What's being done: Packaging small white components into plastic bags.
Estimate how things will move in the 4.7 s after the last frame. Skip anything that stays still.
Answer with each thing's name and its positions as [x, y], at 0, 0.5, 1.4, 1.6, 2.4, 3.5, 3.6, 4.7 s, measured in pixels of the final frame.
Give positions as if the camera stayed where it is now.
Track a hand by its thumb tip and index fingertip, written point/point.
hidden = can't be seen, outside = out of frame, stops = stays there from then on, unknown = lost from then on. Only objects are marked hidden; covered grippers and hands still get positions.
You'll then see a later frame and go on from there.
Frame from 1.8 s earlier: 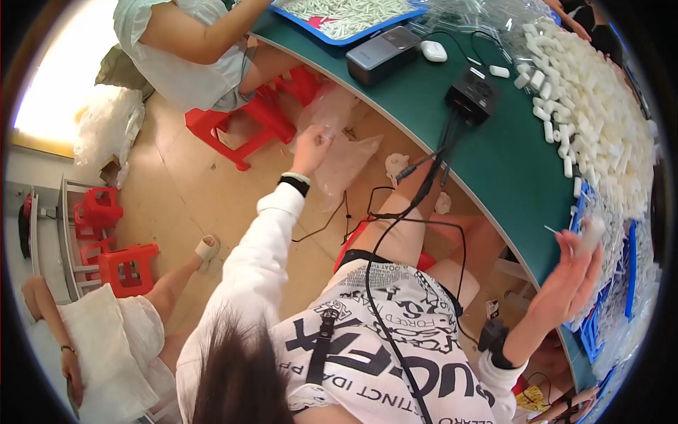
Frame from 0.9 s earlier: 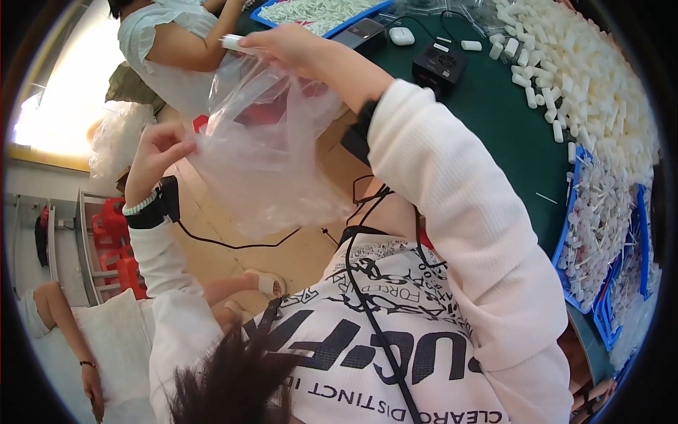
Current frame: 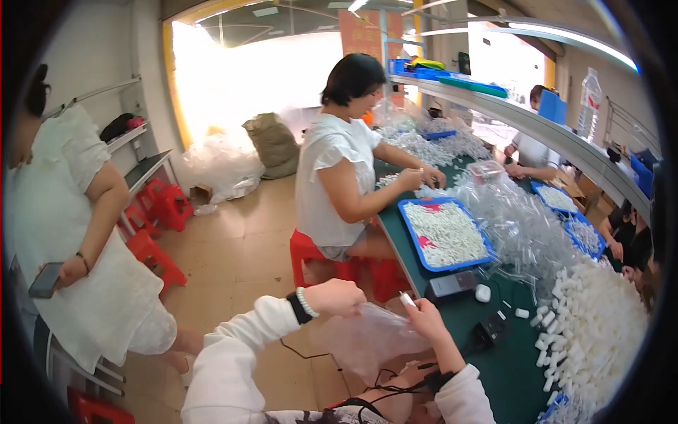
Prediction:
clear plastic bag: [371, 337] [353, 383] [366, 365] [367, 361] [365, 332] [330, 340] [331, 342] [319, 356]
small white cylindrical component: [408, 302] [410, 322] [368, 372] [360, 369] hidden hidden hidden hidden
left hand: [355, 314]/[353, 311] [357, 375]/[354, 391] [323, 383]/[367, 334] [331, 375]/[368, 331] [308, 334]/[314, 323] [257, 313]/[276, 311] [253, 312]/[272, 312] [250, 325]/[271, 327]
right hand: [406, 303]/[410, 307] [407, 339]/[415, 321] [371, 383]/[378, 372] [358, 381]/[368, 363] [403, 328]/[408, 311] [364, 363]/[375, 334] [368, 368]/[376, 339] [363, 364]/[368, 356]

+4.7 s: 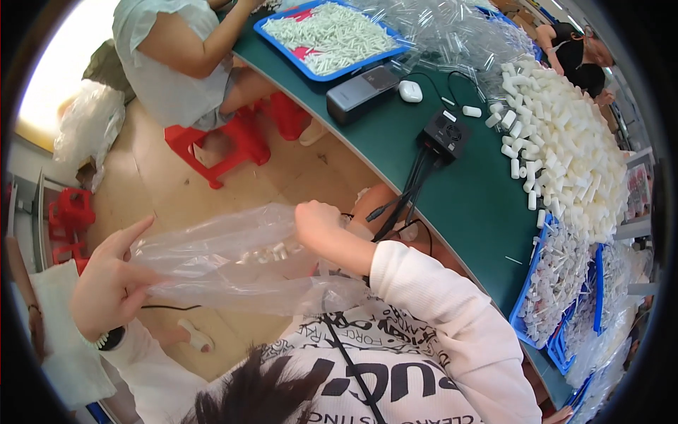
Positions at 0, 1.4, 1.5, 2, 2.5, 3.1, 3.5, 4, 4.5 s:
clear plastic bag: [244, 260] [299, 193] [294, 193] [317, 170] [325, 155] [332, 158] [327, 164] stops
grey power bank: [362, 92] [362, 92] [362, 92] [362, 92] [358, 96] [413, 90] [379, 119] [361, 120] [369, 118]
left hand: [142, 296]/[161, 279] [337, 163]/[308, 127] [351, 150]/[314, 118] [349, 126]/[319, 103] [356, 119]/[319, 98] [369, 112]/[345, 80] [357, 104]/[345, 81] [357, 94]/[353, 98] [327, 106]/[331, 97]
right hand: [305, 229]/[305, 215] [280, 119]/[276, 128] [283, 112]/[281, 122] [367, 77]/[346, 71] [387, 102]/[365, 77] [440, 98]/[417, 66] [408, 121]/[375, 97] [386, 131]/[355, 100] [393, 129]/[363, 101]

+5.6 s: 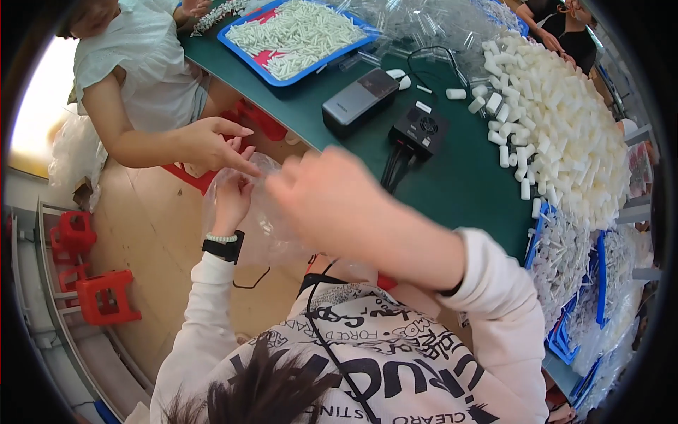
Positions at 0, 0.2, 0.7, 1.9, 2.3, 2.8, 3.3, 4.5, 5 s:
clear plastic bag: [260, 217] [274, 216] [275, 211] [271, 218] [275, 233] [271, 221] [239, 215] [95, 223] [178, 194]
left hand: [251, 181]/[248, 175] [257, 183]/[253, 179] [256, 188]/[251, 188] [260, 215]/[243, 203] [303, 266]/[309, 261] [279, 249]/[287, 247] [190, 227]/[193, 211] [294, 302]/[298, 301] [261, 289]/[247, 277]
right hand: [307, 209]/[297, 190] [291, 280]/[282, 262] [292, 255]/[292, 250] [298, 250]/[299, 245] [303, 253]/[307, 245] [314, 282]/[312, 276] [314, 266]/[312, 253] unknown

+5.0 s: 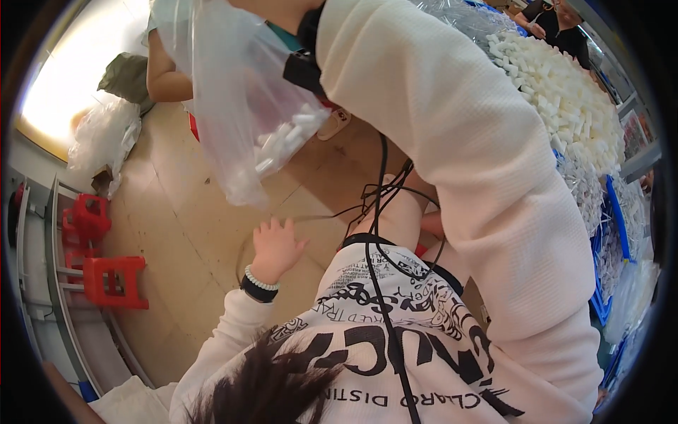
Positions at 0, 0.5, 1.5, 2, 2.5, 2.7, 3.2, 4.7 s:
clear plastic bag: [249, 111] [208, 72] hidden [548, 422] [494, 375] [485, 342] [470, 306] [503, 308]
left hand: [302, 236]/[288, 223] [311, 250]/[297, 239] [364, 227]/[353, 211] [374, 205]/[371, 200] [365, 198]/[357, 192] [361, 209]/[351, 195] [417, 231]/[415, 220] [486, 265]/[496, 248]

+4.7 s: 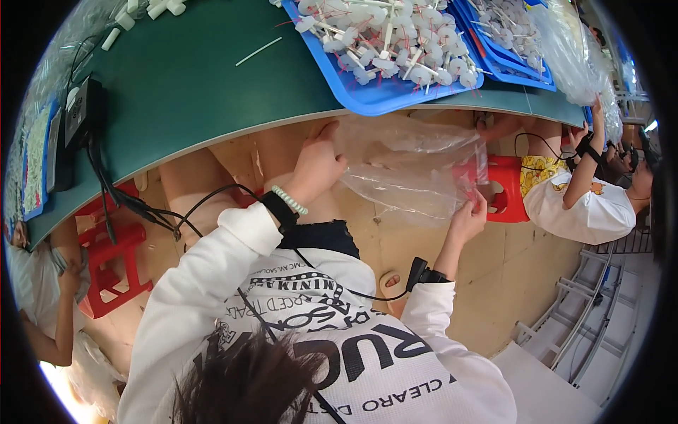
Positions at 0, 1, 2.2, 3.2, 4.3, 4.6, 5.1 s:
clear plastic bag: [408, 167] [383, 171] [391, 154] [384, 184] [354, 197] [358, 192] [350, 186]
left hand: [338, 155]/[332, 124] [326, 182]/[332, 144] [356, 177]/[363, 155] [226, 231]/[233, 200] [213, 271]/[225, 236] [230, 261]/[239, 227] [259, 263]/[264, 233]
right hand: [468, 201]/[472, 192] [428, 125]/[428, 122] [360, 196]/[362, 188] [349, 222]/[343, 215] [335, 222]/[331, 227] [356, 207]/[361, 203] [354, 168]/[355, 165]

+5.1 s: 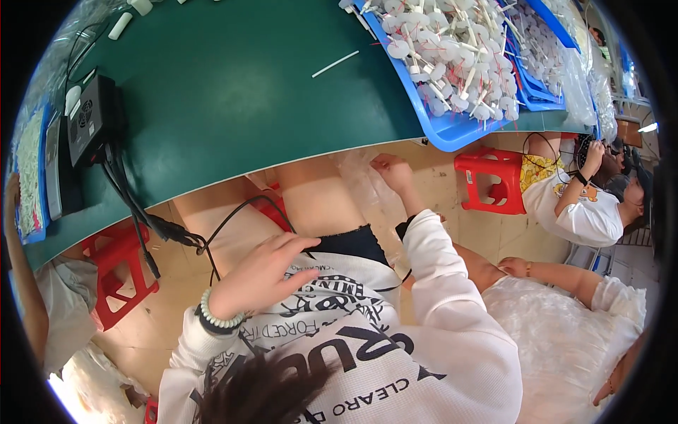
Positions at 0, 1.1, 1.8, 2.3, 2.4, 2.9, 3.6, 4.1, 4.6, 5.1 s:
clear plastic bag: [369, 182] [378, 181] [381, 183] [383, 166] [378, 167] [385, 173] [388, 170] [389, 175] [388, 177] [381, 176]
left hand: [315, 275]/[314, 244] [353, 169]/[346, 164] [348, 146]/[341, 143] [354, 144]/[343, 138] [350, 141]/[338, 134] [367, 152]/[363, 147] [360, 143]/[354, 129] [359, 165]/[368, 146] [365, 165]/[370, 148] [366, 169]/[372, 156]
right hand: [372, 166]/[373, 162] [410, 172]/[412, 163] [404, 159]/[403, 157] [422, 120]/[425, 120] [417, 127]/[422, 126] [400, 144]/[409, 141] [440, 163]/[445, 168] [431, 173]/[446, 167] [417, 173]/[430, 159] [405, 176]/[419, 157]

